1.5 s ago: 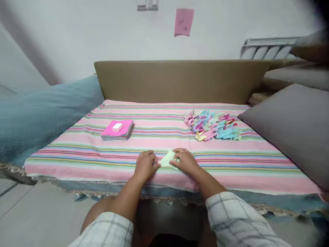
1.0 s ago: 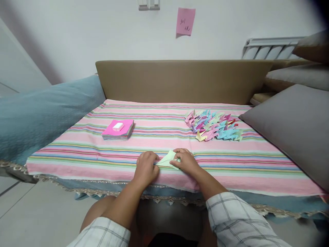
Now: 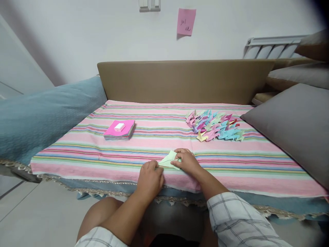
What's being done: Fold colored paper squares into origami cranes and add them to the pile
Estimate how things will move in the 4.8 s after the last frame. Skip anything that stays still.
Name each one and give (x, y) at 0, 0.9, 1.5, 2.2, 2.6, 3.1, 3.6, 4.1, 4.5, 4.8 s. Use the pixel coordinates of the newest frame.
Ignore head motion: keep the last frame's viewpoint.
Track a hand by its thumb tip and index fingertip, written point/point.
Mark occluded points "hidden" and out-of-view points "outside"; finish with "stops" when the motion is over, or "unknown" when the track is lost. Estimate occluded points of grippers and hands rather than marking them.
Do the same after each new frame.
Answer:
left hand: (161, 174)/(163, 172) (168, 176)/(175, 166) (168, 177)/(174, 165) (169, 177)/(174, 165) (168, 176)/(174, 165) (168, 177)/(173, 165) (167, 178)/(174, 164) (168, 179)/(174, 166) (164, 177)/(169, 165) (160, 174)/(163, 167)
right hand: (172, 162)/(174, 162) (177, 158)/(178, 159) (180, 159)/(181, 157) (180, 155)/(181, 145) (174, 161)/(179, 145) (187, 156)/(186, 144) (174, 162)/(172, 158) (179, 161)/(175, 158) stops

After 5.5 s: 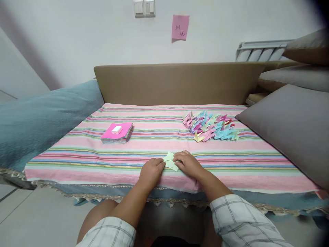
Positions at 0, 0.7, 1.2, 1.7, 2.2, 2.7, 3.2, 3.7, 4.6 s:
left hand: (162, 166)/(166, 164) (161, 163)/(165, 163) (166, 158)/(167, 157) (169, 165)/(166, 160) (170, 167)/(172, 160) (174, 182)/(175, 163) (173, 182)/(174, 164) (173, 182)/(175, 164) (153, 163)/(157, 159)
right hand: (176, 163)/(173, 162) (176, 167)/(169, 160) (170, 158)/(166, 159) (171, 159)/(173, 148) (175, 159)/(177, 156) (177, 160)/(172, 159) (176, 162)/(171, 158) (181, 157)/(180, 153) (174, 162)/(171, 161)

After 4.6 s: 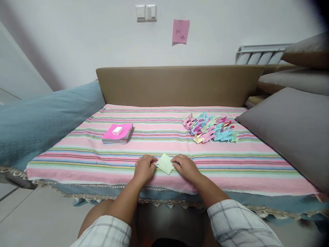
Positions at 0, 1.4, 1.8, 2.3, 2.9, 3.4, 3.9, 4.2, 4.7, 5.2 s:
light green origami paper: (166, 163) (167, 163) (167, 164) (168, 164) (170, 161) (172, 161) (172, 161) (174, 161) (171, 162) (170, 162)
left hand: (152, 164)/(157, 160) (169, 165)/(167, 158) (171, 177)/(169, 158) (170, 175)/(169, 159) (170, 167)/(170, 157) (171, 165)/(174, 159) (173, 166)/(171, 159) (174, 165)/(173, 161) (164, 159)/(165, 155) (163, 160)/(163, 158)
right hand: (174, 163)/(170, 163) (173, 166)/(169, 159) (173, 165)/(169, 159) (173, 166)/(169, 159) (175, 163)/(171, 161) (176, 155)/(174, 151) (180, 157)/(175, 154) (178, 158)/(175, 154) (178, 158)/(175, 156) (176, 157)/(173, 155)

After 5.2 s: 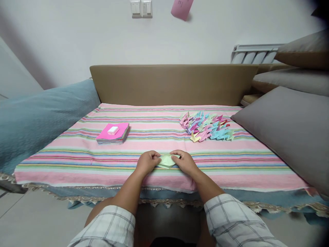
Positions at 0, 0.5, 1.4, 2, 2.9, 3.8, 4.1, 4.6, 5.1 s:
left hand: (160, 159)/(160, 158) (162, 160)/(164, 156) (170, 162)/(169, 166) (168, 163)/(168, 163) (166, 166)/(165, 166) (162, 165)/(159, 167) (161, 165)/(158, 167) (157, 164)/(154, 166) (156, 164)/(152, 166)
right hand: (172, 156)/(170, 154) (175, 157)/(172, 154) (178, 157)/(173, 156) (175, 162)/(174, 158) (173, 163)/(168, 160) (169, 165)/(171, 164) stops

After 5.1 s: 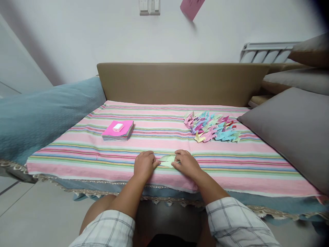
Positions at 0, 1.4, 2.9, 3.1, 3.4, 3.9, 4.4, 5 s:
left hand: (159, 162)/(155, 163) (160, 177)/(160, 165) (171, 180)/(176, 167) stops
right hand: (173, 163)/(175, 164) (173, 164)/(175, 164) (179, 160)/(179, 162) (184, 161)/(181, 160) (185, 158)/(181, 160) (180, 162)/(181, 153) stops

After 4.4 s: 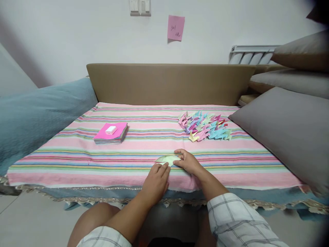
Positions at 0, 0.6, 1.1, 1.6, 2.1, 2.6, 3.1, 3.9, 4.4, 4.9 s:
left hand: (167, 182)/(171, 168) (167, 182)/(172, 167) (167, 182)/(172, 167) (168, 183)/(173, 168) (169, 183)/(173, 168) (172, 183)/(174, 164) (173, 183)/(174, 164) (173, 183)/(175, 164) (171, 183)/(173, 165) (161, 178)/(163, 166)

